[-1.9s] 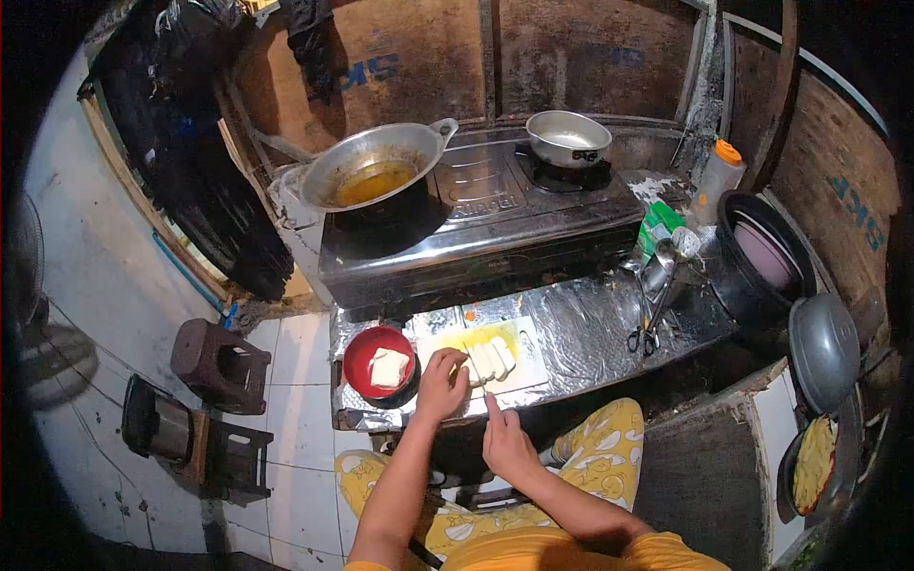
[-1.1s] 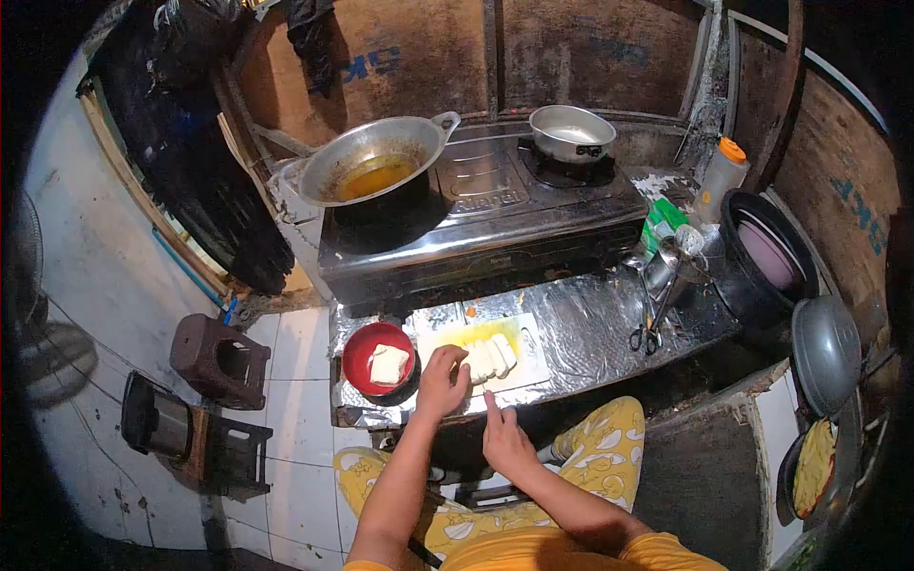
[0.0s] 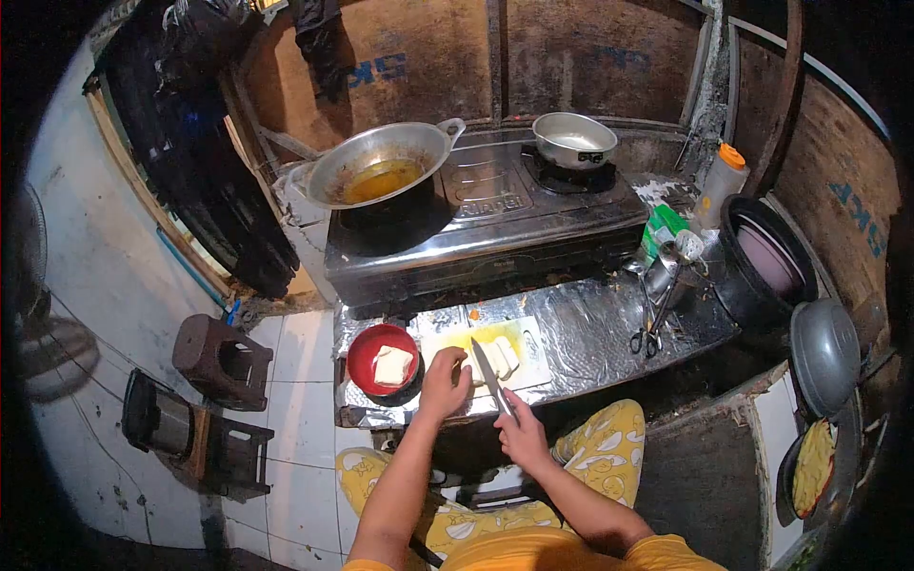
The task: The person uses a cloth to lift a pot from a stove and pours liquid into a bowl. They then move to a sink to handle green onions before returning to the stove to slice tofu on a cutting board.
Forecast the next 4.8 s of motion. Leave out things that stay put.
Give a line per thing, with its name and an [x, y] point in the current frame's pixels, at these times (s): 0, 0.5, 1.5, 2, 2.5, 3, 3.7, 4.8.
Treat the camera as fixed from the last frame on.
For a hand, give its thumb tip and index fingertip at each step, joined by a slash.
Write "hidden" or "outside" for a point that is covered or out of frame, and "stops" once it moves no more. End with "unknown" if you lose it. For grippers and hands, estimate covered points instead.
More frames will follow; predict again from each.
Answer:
kitchen knife: [493, 383] [479, 382] [478, 384] [482, 390] [483, 385] [536, 326] [508, 323] [494, 325]
left hand: [466, 369]/[463, 357] [461, 376]/[458, 361] [463, 377]/[458, 360] [473, 388]/[468, 365] [476, 388]/[458, 358] [482, 388]/[469, 365] [513, 381]/[499, 346] [485, 361]/[478, 346]
right hand: [504, 414]/[509, 389] [486, 429]/[491, 398] [485, 431]/[489, 400] [493, 423]/[496, 395] [502, 419]/[503, 392] [529, 368]/[539, 358] [512, 370]/[528, 350] [498, 366]/[511, 349]

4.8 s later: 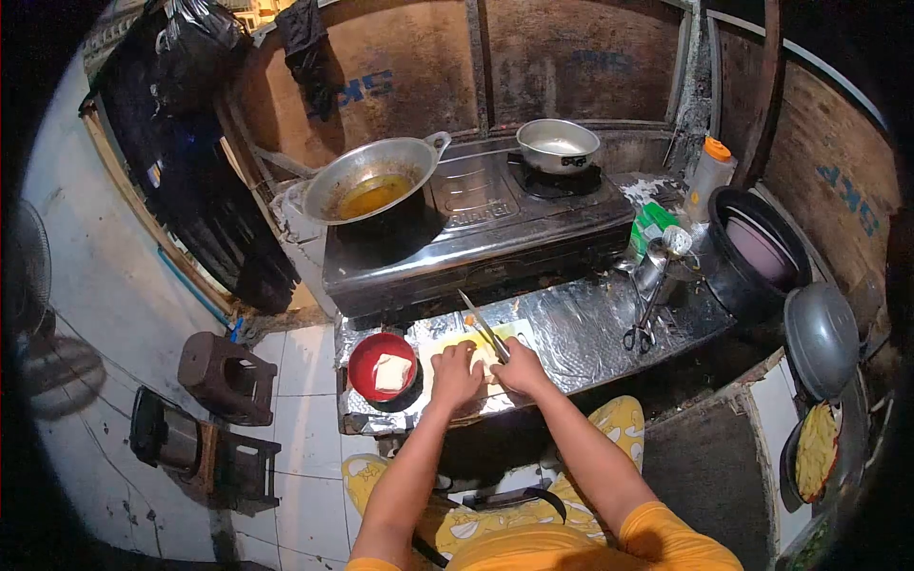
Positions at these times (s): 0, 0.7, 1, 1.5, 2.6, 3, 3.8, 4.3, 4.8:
kitchen knife: [487, 328] [479, 349] [481, 351] [485, 350] [488, 330] [467, 332] [505, 304] [468, 331] [508, 330]
left hand: [480, 363]/[473, 349] [477, 387]/[465, 354] [470, 394]/[467, 351] [474, 388]/[460, 350] [499, 376]/[463, 351] [497, 372]/[460, 350] [495, 372]/[461, 343] [493, 377]/[457, 345] [476, 387]/[461, 341]
right hand: [493, 368]/[505, 351] [491, 384]/[490, 346] [492, 382]/[490, 345] [489, 383]/[492, 349] [500, 369]/[508, 350] [495, 353]/[498, 342] [512, 348]/[516, 336] [491, 362]/[491, 351] [509, 371]/[517, 360]

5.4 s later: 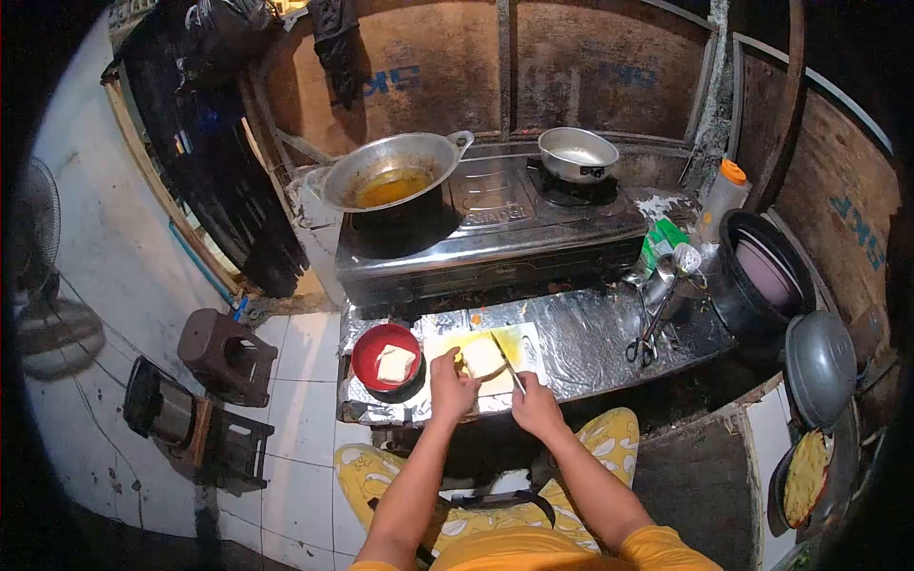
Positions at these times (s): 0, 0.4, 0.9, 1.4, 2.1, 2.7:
left hand: [477, 382]/[456, 349] [481, 383]/[461, 351] [484, 379]/[471, 347] [489, 365]/[482, 345] stops

